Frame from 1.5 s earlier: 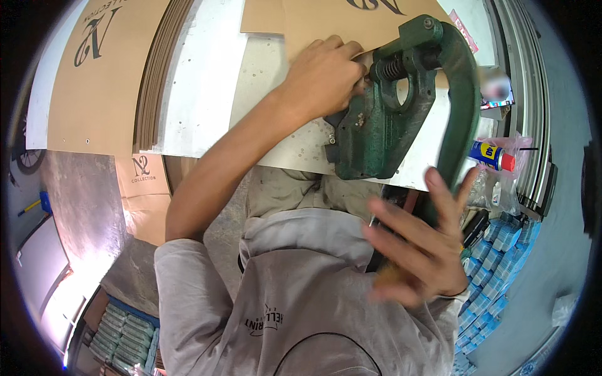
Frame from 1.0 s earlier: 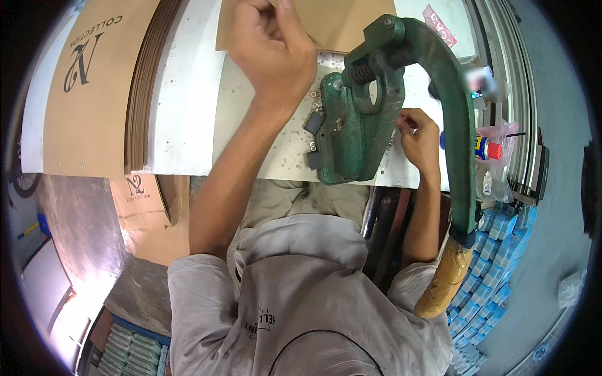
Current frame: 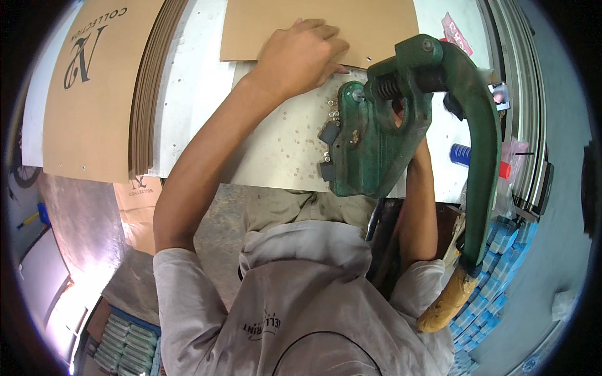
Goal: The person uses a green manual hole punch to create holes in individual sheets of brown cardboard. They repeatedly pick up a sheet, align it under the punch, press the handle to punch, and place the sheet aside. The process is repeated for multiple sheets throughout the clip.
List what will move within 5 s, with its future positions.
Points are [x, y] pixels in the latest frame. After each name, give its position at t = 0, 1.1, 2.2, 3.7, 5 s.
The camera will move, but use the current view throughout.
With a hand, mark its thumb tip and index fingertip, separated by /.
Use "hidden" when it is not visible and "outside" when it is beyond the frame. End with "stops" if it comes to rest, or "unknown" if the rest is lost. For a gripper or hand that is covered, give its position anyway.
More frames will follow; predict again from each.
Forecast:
brown cardboard sheet with logo: [320, 17] [317, 29] [315, 24] [358, 33] [84, 80]
left hand: [340, 66]/[342, 44] [356, 106]/[358, 85] [301, 73]/[315, 54] [358, 102]/[356, 86] [73, 178]/[77, 167]
right hand: [374, 108]/[379, 91] [411, 130]/[410, 133] [388, 120]/[391, 110] [395, 106]/[392, 110] [393, 135]/[395, 120]

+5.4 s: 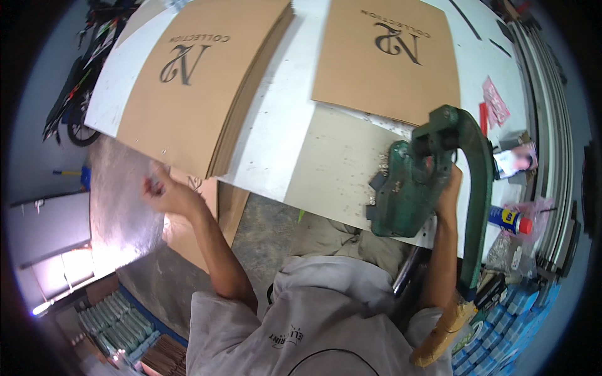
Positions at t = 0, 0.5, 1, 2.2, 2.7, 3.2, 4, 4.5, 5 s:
brown cardboard sheet with logo: [388, 58] [382, 63] [374, 77] [360, 87] [370, 95] [371, 95] [386, 88] [403, 95] [405, 99]
left hand: [155, 162]/[149, 170] [401, 113]/[405, 92] [383, 130]/[401, 124] [383, 139]/[398, 127] [364, 139]/[377, 122] [370, 135]/[389, 122] [358, 124]/[386, 117] [373, 137]/[392, 128] [400, 158]/[400, 146]
right hand: [426, 165]/[427, 157] [421, 164]/[422, 158] [440, 149]/[431, 143] [474, 210]/[478, 193] [426, 180]/[432, 175] [429, 174]/[430, 166] [419, 168]/[422, 157] [430, 152]/[426, 149] [450, 174]/[451, 169]

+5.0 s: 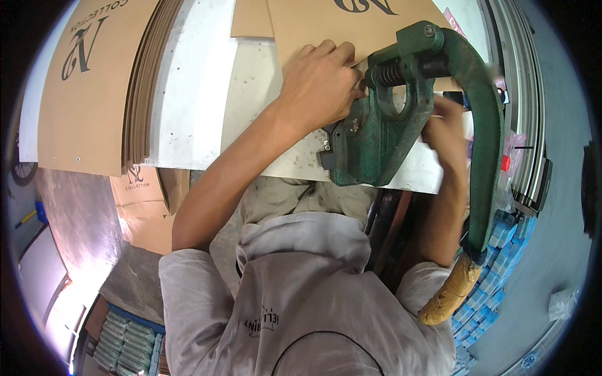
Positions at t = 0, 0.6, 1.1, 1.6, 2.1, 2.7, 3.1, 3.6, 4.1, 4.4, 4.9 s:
green punch lever with taped handle: [487, 150] [487, 150] [487, 150] [487, 150] [487, 150] [487, 150] [487, 150] [451, 139] [487, 145] stops
brown cardboard sheet with logo: [353, 23] [340, 23] [259, 11] [291, 11] [302, 16] [301, 29] [295, 30] [276, 46] [279, 30] [299, 26] [315, 23]
left hand: [352, 91]/[351, 77] [325, 57]/[334, 46] [341, 10]/[338, 3] [335, 48]/[323, 32] [323, 42]/[345, 32] [349, 90]/[347, 75] [350, 89]/[348, 72] [353, 86]/[347, 73] [346, 67]/[352, 56] [292, 62]/[324, 46] [270, 53]/[321, 38]
right hand: [418, 107]/[417, 101] [464, 255]/[491, 230] [392, 165]/[393, 164] [371, 94]/[373, 81] [396, 77]/[388, 70] [389, 91]/[383, 85] [383, 91]/[379, 85] [389, 245]/[393, 188] [449, 146]/[452, 129] [410, 121]/[410, 113] [382, 94]/[385, 80]

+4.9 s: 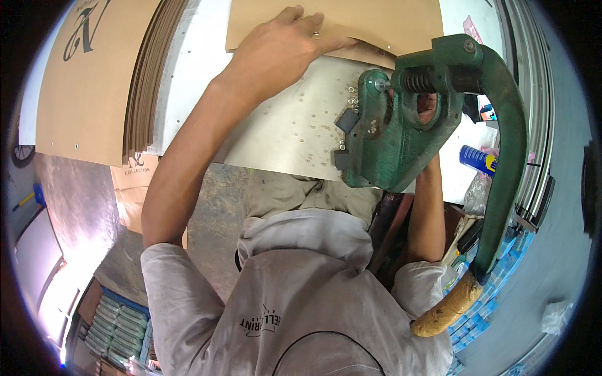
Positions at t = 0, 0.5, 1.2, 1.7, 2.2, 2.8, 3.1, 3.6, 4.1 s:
brown cardboard sheet with logo: [339, 17] [367, 19] [371, 28] [355, 13] [70, 48] [86, 68] [90, 78] [77, 64] [92, 44]
left hand: [289, 43]/[344, 33] [344, 61]/[365, 54] [372, 92]/[371, 74] [360, 70]/[362, 56] unknown
right hand: [399, 96]/[404, 82] [406, 84]/[405, 80] [480, 333]/[504, 283] [516, 268]/[534, 204] [410, 132]/[411, 117] [418, 122]/[416, 109] [416, 117]/[416, 108] [410, 108]/[406, 100] [376, 85]/[373, 78]

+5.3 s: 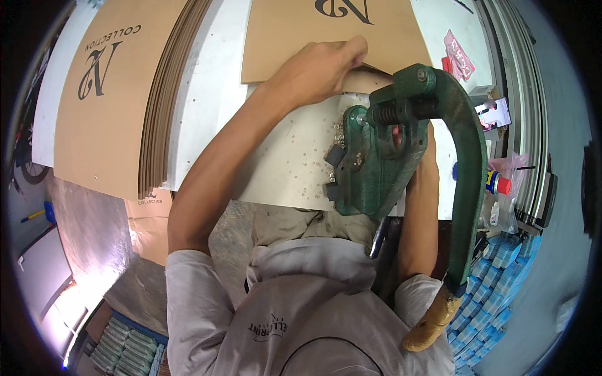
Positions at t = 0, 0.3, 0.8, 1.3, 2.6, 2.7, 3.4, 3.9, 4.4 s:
green punch lever with taped handle: [471, 179] [471, 179] [471, 179] [461, 200] [478, 182] [478, 182] [478, 182] [478, 182] [438, 179]
brown cardboard sheet with logo: [334, 28] [317, 48] [315, 60] [309, 61] [322, 53] [323, 51] [350, 52] [359, 58] [362, 58]
left hand: [349, 69]/[352, 60] [345, 101]/[362, 94] [354, 123]/[354, 107] [355, 121]/[354, 107] [306, 99]/[331, 89] [304, 96]/[330, 89] [339, 101]/[349, 95] [362, 127]/[358, 112] [350, 126]/[352, 111]
right hand: [401, 108]/[393, 108] [398, 111]/[391, 109] [393, 120]/[389, 117] outside/[454, 293] [380, 131]/[386, 115] [374, 132]/[382, 110] [390, 101]/[378, 98] [402, 129]/[398, 125] [362, 254]/[367, 221]

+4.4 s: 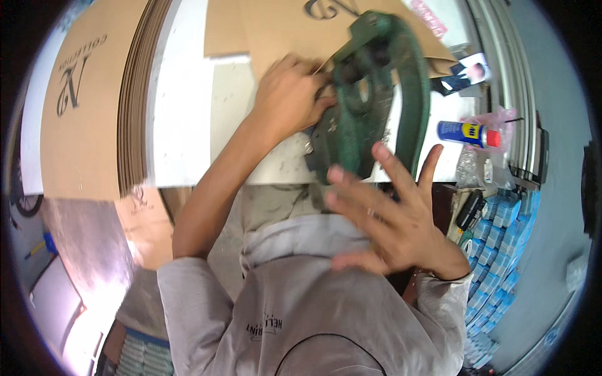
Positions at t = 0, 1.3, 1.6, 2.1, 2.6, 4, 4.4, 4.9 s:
green punch lever with taped handle: [414, 127] [450, 124] stops
brown cardboard sheet with logo: [325, 28] [275, 15] [274, 14] [279, 26] [275, 35] [283, 31] [288, 29] [288, 25]
left hand: [320, 96]/[320, 80] [284, 57]/[293, 39] [293, 55]/[312, 45] [312, 80]/[319, 67] [322, 94]/[318, 78] [275, 79]/[305, 56] [270, 81]/[301, 58] [272, 68]/[306, 49]
right hand: [346, 219]/[345, 182] [351, 96]/[350, 88] [349, 94]/[347, 89] [367, 84]/[360, 86] [491, 225]/[494, 160] [368, 95]/[369, 93] [371, 104]/[368, 91] [364, 97]/[363, 89]

